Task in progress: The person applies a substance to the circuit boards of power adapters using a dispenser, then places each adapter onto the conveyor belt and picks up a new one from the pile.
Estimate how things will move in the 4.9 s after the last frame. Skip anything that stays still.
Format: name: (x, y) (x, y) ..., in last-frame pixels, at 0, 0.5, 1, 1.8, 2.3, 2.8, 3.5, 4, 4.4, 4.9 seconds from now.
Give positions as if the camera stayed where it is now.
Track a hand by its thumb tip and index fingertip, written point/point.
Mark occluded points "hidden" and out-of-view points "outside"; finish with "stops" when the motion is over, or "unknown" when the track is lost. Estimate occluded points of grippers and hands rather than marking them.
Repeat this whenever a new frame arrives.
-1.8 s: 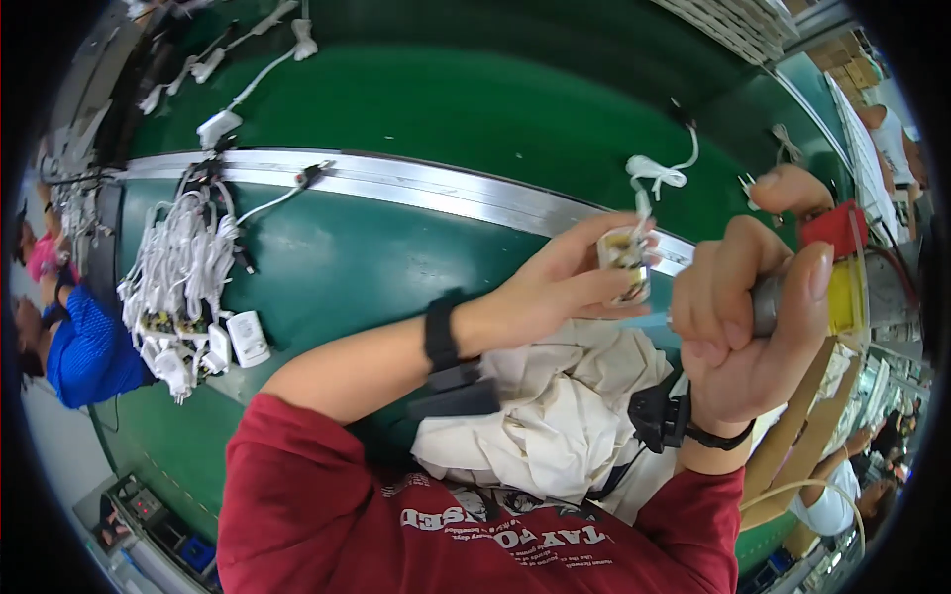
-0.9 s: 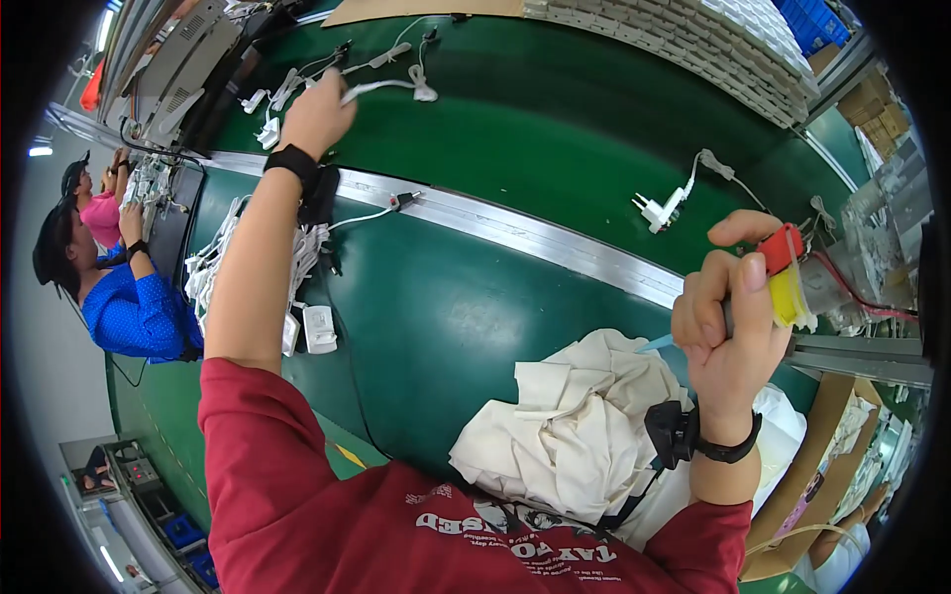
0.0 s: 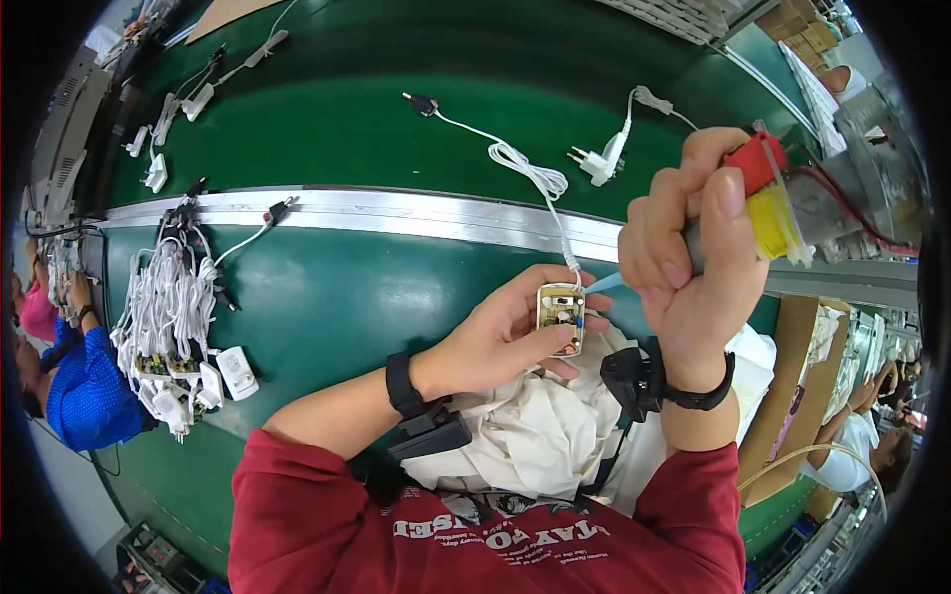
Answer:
glue dispenser with red switch and blue nozzle: (747, 223) (753, 231) (743, 246) (719, 253) (731, 254) (733, 242) (749, 218) (748, 197) (741, 216) (746, 228)
white power adapter with cable: (560, 318) (549, 308) (532, 287) (537, 289) (578, 100) (571, 138) stops
white power adapter with cable: (196, 101) (196, 101) (196, 101) (196, 101) (196, 101) (196, 101) (490, 210) (560, 319) (559, 322) (537, 294)
left hand: (572, 332)/(590, 279) (564, 321)/(580, 276) (548, 288)/(568, 254) (546, 290)/(576, 253) (612, 133)/(616, 94) (414, 38)/(395, 15) (498, 160)/(519, 165) (573, 333)/(591, 280) (569, 339)/(591, 281) (547, 296)/(566, 257)
right hand: (731, 160)/(684, 170) (742, 155)/(687, 163) (737, 184)/(675, 186) (704, 219)/(642, 192) (729, 198)/(650, 178) (708, 185)/(653, 175) (728, 158)/(679, 156) (717, 135)/(669, 135) (716, 152)/(674, 174) (734, 166)/(670, 168)

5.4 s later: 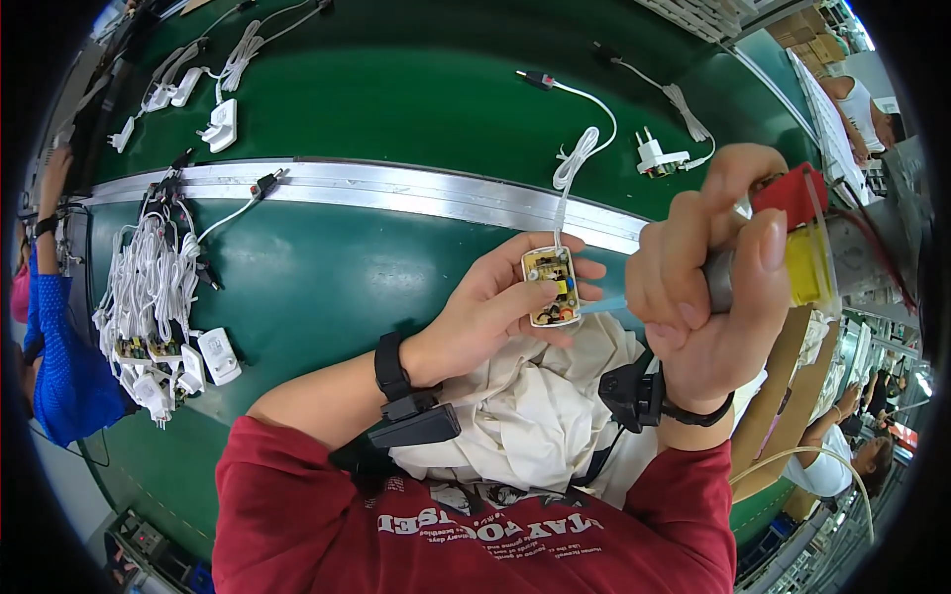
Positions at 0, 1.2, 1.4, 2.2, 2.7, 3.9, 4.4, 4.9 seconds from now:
glue dispenser with red switch and blue nozzle: (786, 266) (780, 279) (778, 275) (768, 259) (788, 239) (774, 250) (774, 270) (778, 252)
white power adapter with cable: (550, 285) (635, 83) (557, 65) (609, 127) stops
white power adapter with cable: (220, 125) (220, 125) (220, 125) outside (563, 321) (545, 285) (559, 283) (559, 281)
left hand: (554, 283)/(579, 246) (656, 120)/(663, 67) (574, 111)/(581, 74) outside (570, 302)/(586, 262) (546, 278)/(571, 241) (543, 260)/(586, 242) (544, 260)/(587, 242)
right hand: (784, 193)/(720, 201) (786, 218)/(701, 187) unknown

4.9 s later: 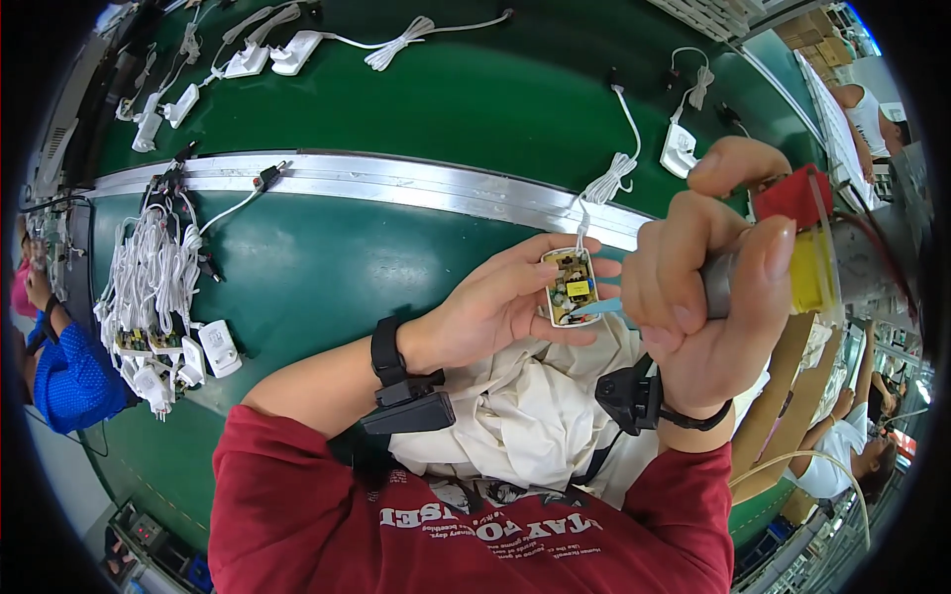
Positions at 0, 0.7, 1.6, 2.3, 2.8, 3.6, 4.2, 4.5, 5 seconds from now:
glue dispenser with red switch and blue nozzle: (789, 269) (778, 269) (813, 236) (786, 245) (779, 266) (755, 275) (787, 290) (781, 281) (779, 282)
white power adapter with cable: (571, 287) (618, 137) (686, 192) (686, 192) (686, 192) (686, 192) hidden hidden hidden
white power adapter with cable: (294, 52) (294, 52) (584, 350) (569, 323) (547, 287) (552, 284) (731, 93) (630, 133) (677, 176)
white power adapter with cable: (245, 61) (245, 61) (245, 61) (245, 61) (245, 61) (245, 61) (245, 61) (245, 61) (407, 40)
left hand: (553, 262)/(596, 245) (616, 137)/(600, 100) (571, 296)/(590, 276) (575, 327)/(601, 278) (551, 274)/(578, 248) (552, 273)/(589, 245) (729, 89)/(733, 73) (619, 161)/(612, 132) (433, 54)/(381, 34)
right hand: (797, 221)/(700, 178) (777, 210)/(702, 182) (801, 168)/(737, 144) (786, 176)/(716, 167) (788, 203)/(708, 205) (773, 240)/(681, 198) (803, 237)/(687, 182) (790, 232)/(695, 183) (769, 223)/(681, 184)

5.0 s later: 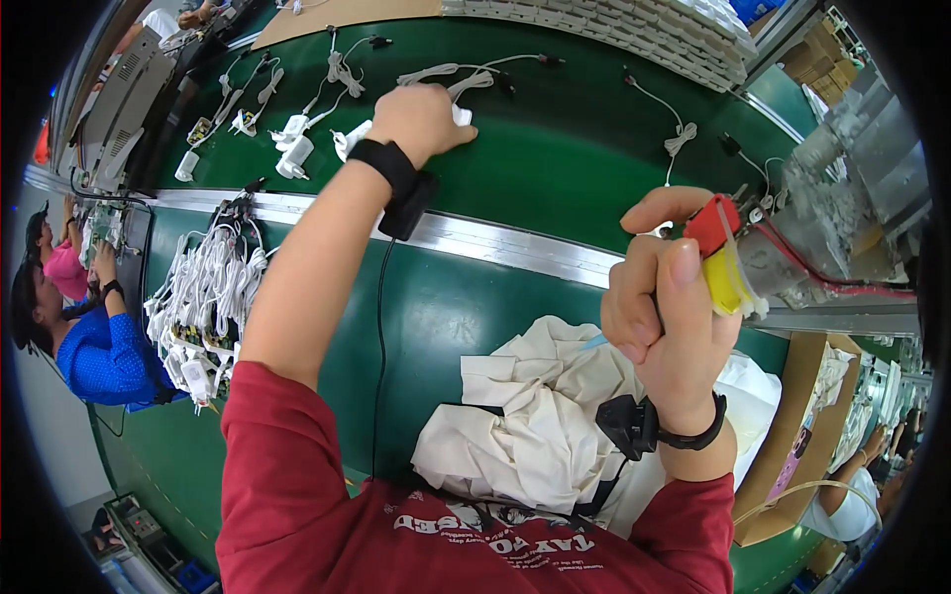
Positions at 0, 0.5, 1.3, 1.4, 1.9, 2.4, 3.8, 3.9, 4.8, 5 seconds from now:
glue dispenser with red switch and blue nozzle: (712, 278) (724, 272) (721, 234) (721, 233) (718, 251) (714, 247) (728, 262) (734, 260) (740, 219) (734, 223)
white power adapter with cable: (452, 119) (587, 113) (576, 324) (576, 324) (557, 294) (560, 292) (614, 180) (645, 217) stops
white power adapter with cable: (351, 141) (351, 141) (351, 141) (351, 141) (351, 141) (351, 141) (351, 141) (351, 141) (588, 316) (582, 307)
left hand: (472, 126)/(430, 106) (598, 127)/(580, 86) (592, 343)/(613, 308) (593, 343)/(613, 311) (571, 304)/(591, 280) (572, 298)/(595, 278) (626, 206)/(618, 177) (577, 169)/(564, 145) (593, 332)/(617, 294) unknown
right hand: (682, 229)/(635, 219) (699, 222)/(651, 208) (706, 179)/(677, 204) (706, 181)/(677, 205) (708, 202)/(663, 216) (710, 193)/(661, 208) (705, 209)/(647, 193) (709, 205)/(654, 191) (732, 167)/(690, 183) (729, 166)/(688, 182)

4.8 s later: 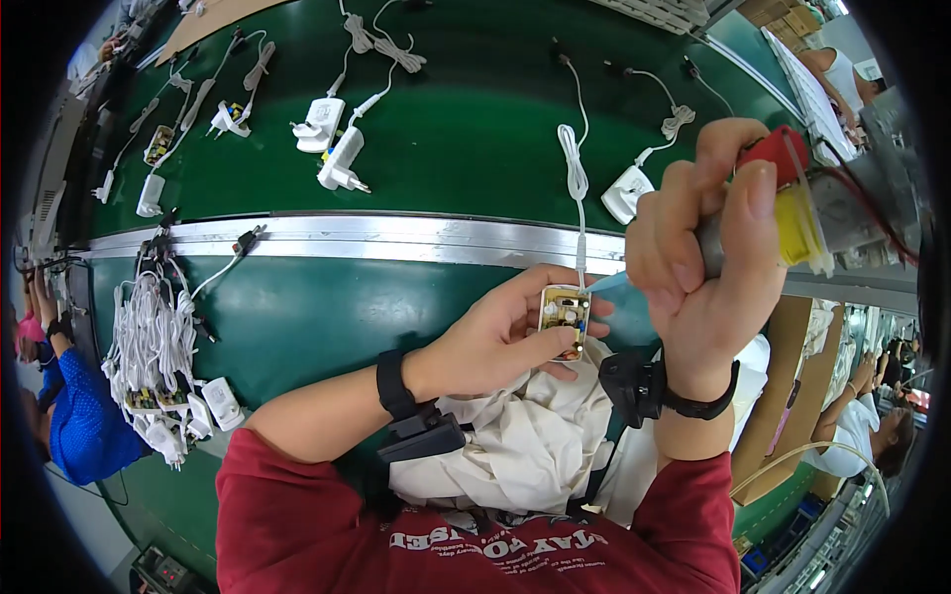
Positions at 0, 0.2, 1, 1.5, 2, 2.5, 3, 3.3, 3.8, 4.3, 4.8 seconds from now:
glue dispenser with red switch and blue nozzle: (776, 223) (766, 225) (713, 226) (710, 234) (719, 220) (719, 221) (747, 236) (751, 229) (735, 209) (718, 204) (703, 214)
white power adapter with cable: (563, 322) (553, 310) (514, 263) (523, 260) (535, 263) (560, 206) (580, 158) stops
white power adapter with cable: (340, 160) (340, 160) (340, 160) (340, 160) (340, 160) (340, 160) (466, 140) (532, 267) (546, 304) (543, 301) (521, 269)
right hand: (771, 151)/(702, 163) (762, 146)/(698, 161) (707, 166)/(656, 182) (700, 167)/(646, 169) (719, 165)/(643, 154) (703, 165)/(638, 161) (720, 182)/(667, 171) (730, 165)/(676, 158) (723, 146)/(657, 139) (716, 142)/(658, 156) (708, 159)/(645, 178)

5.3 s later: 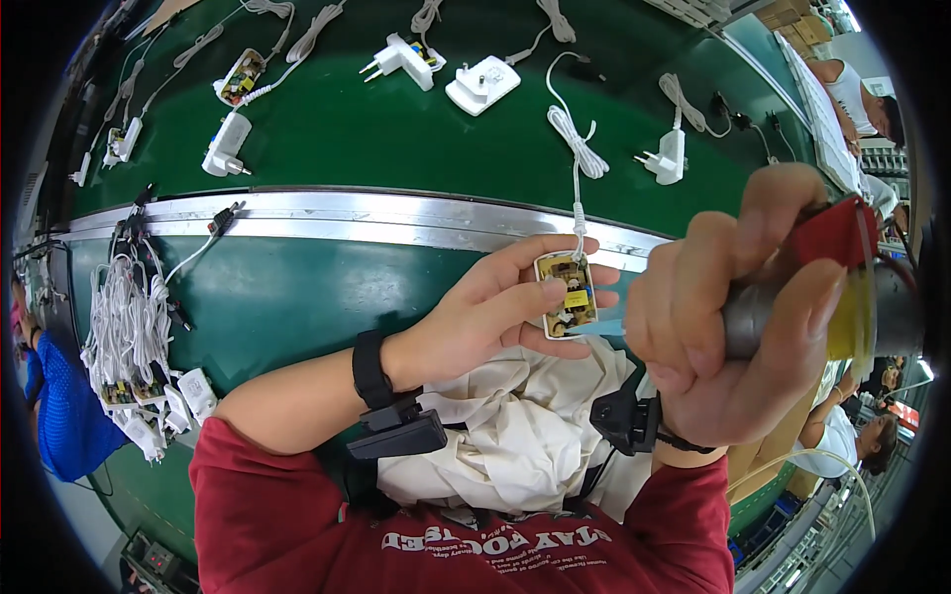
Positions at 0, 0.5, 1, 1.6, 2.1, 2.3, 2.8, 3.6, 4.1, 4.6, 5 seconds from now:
glue dispenser with red switch and blue nozzle: (825, 309) (829, 290) (841, 319) (881, 336) (892, 331) (891, 323) (904, 370) (890, 378) (917, 365) hidden hidden
white power adapter with cable: (566, 293) (575, 289) (680, 173) (716, 175) (716, 175) (716, 175) (716, 175) (716, 175) (716, 175) hidden hidden
white power adapter with cable: (483, 85) (483, 85) (483, 85) (621, 169) (584, 390) (574, 377) (540, 336) (548, 350) (680, 285) (860, 297) hidden
left hand: (559, 284)/(590, 245) (567, 275)/(602, 243) (675, 185)/(687, 155) (589, 141)/(582, 133) (581, 369)/(615, 306) unknown
right hand: (849, 207)/(735, 189) (843, 174)/(720, 139) (869, 257)/(751, 176) (901, 255)/(813, 184) (922, 239)/(817, 173) (919, 231)/(808, 174) unknown

